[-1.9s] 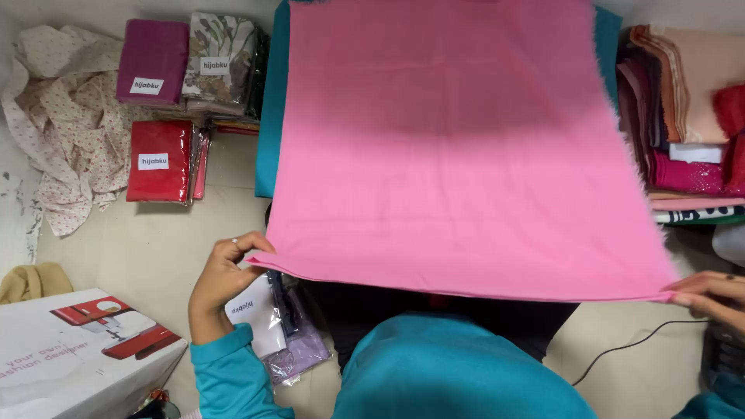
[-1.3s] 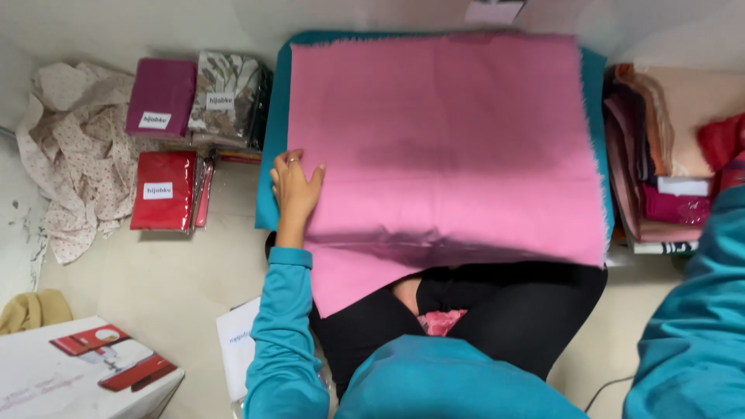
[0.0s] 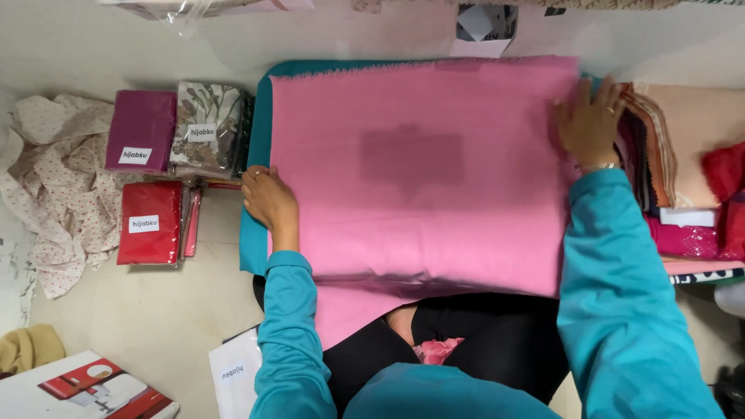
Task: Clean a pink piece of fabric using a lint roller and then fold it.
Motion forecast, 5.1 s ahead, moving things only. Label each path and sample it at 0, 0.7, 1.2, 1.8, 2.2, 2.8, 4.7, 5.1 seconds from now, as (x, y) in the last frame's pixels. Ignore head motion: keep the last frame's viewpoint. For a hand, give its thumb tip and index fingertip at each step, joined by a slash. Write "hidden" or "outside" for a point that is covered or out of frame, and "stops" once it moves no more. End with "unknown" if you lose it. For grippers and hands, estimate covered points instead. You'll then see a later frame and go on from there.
lint roller with grey handle: hidden hidden hidden hidden hidden hidden (544, 93) (576, 170)
right hand: (555, 102)/(576, 77) (543, 112)/(572, 83) (610, 108)/(622, 96) (531, 123)/(544, 102) (566, 105)/(578, 86) (564, 94)/(570, 95) (560, 129)/(568, 94) (625, 200)/(617, 165)

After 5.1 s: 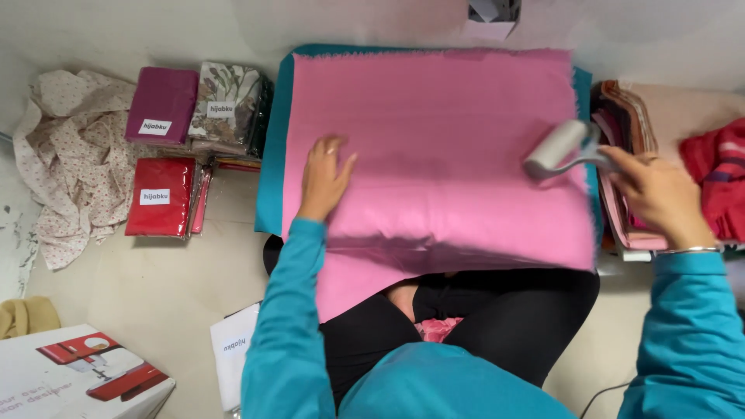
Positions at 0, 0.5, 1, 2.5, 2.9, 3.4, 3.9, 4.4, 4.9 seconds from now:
lint roller with grey handle: (566, 151) (354, 84) (437, 123) (328, 92) (408, 143) (323, 129) (424, 162) (379, 83) (444, 99)
left hand: (352, 158)/(344, 141) (337, 140)/(316, 120) (331, 139)/(313, 118) (311, 136)/(294, 117) (311, 134)/(289, 116) (287, 135)/(265, 116) (342, 141)/(321, 112) stops
right hand: (610, 177)/(602, 146) (392, 99)/(379, 78) (484, 133)/(462, 109) (359, 111)/(348, 86) (459, 151)/(431, 126) (364, 141)/(342, 119) (454, 195)/(449, 167) (400, 117)/(399, 91) (458, 136)/(461, 111)

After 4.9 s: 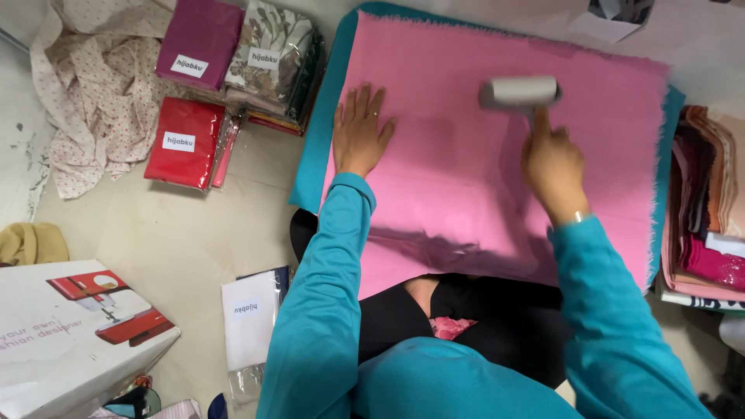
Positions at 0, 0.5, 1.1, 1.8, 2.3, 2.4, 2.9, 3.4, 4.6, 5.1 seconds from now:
lint roller with grey handle: (524, 95) (541, 160) (641, 128) (456, 165) (441, 173) (506, 193) (497, 201) (402, 191) (641, 197) outside
left hand: (394, 120)/(382, 89) (393, 120)/(381, 88) (392, 119)/(379, 88) (334, 204)/(320, 198) (329, 207)/(338, 192) (328, 207)/(337, 192) (325, 223)/(316, 216) (366, 173)/(366, 161) (419, 186)/(404, 151) (418, 183)/(403, 149)
right hand: (529, 140)/(539, 113) (547, 204)/(563, 170) (647, 172)/(658, 147) (505, 179)/(479, 161) (495, 193)/(466, 176) (564, 224)/(541, 206) (554, 222)/(523, 202) (446, 212)/(417, 194) (650, 246)/(658, 214) outside

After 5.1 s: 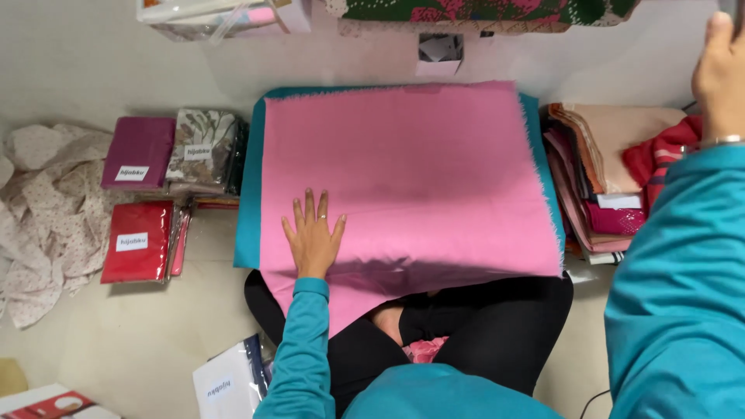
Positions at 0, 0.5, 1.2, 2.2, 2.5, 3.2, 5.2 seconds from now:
lint roller with grey handle: (733, 9) hidden hidden hidden hidden hidden (641, 72)
left hand: (343, 218)/(323, 193) (303, 284)/(275, 282) (277, 240)/(281, 229) (278, 218)/(298, 204) (261, 212)/(266, 198) (276, 238)/(269, 225) unknown

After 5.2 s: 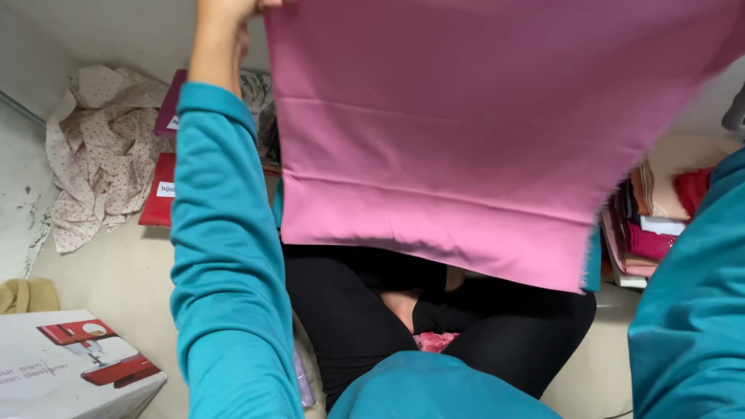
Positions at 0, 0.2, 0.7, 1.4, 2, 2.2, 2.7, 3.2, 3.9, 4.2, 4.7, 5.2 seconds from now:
pink fabric: hidden (449, 128) (441, 174) (438, 202) (439, 205) (441, 205) (439, 204) (446, 186) (442, 183) (441, 187) (443, 190) (434, 186)

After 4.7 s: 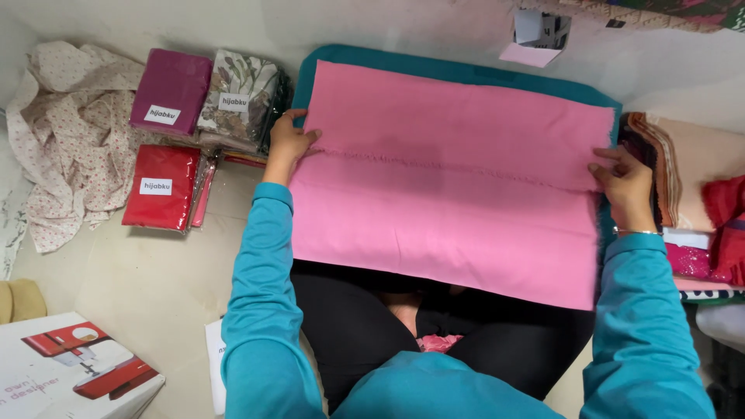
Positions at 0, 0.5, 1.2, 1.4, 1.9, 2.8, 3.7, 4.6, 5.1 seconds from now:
lint roller with grey handle: hidden hidden hidden outside (701, 156) (561, 185) (573, 175) (389, 102) (345, 105)
left hand: (319, 132)/(304, 112) (406, 100)/(409, 79) (380, 101)/(360, 72) (373, 125)/(352, 94) (369, 126)/(351, 99) (366, 129)/(350, 103) (361, 133)/(347, 105) (334, 135)/(315, 112) (303, 134)/(288, 105)
right hand: (591, 166)/(596, 149) (431, 114)/(433, 89) (622, 142)/(612, 143) outside unknown

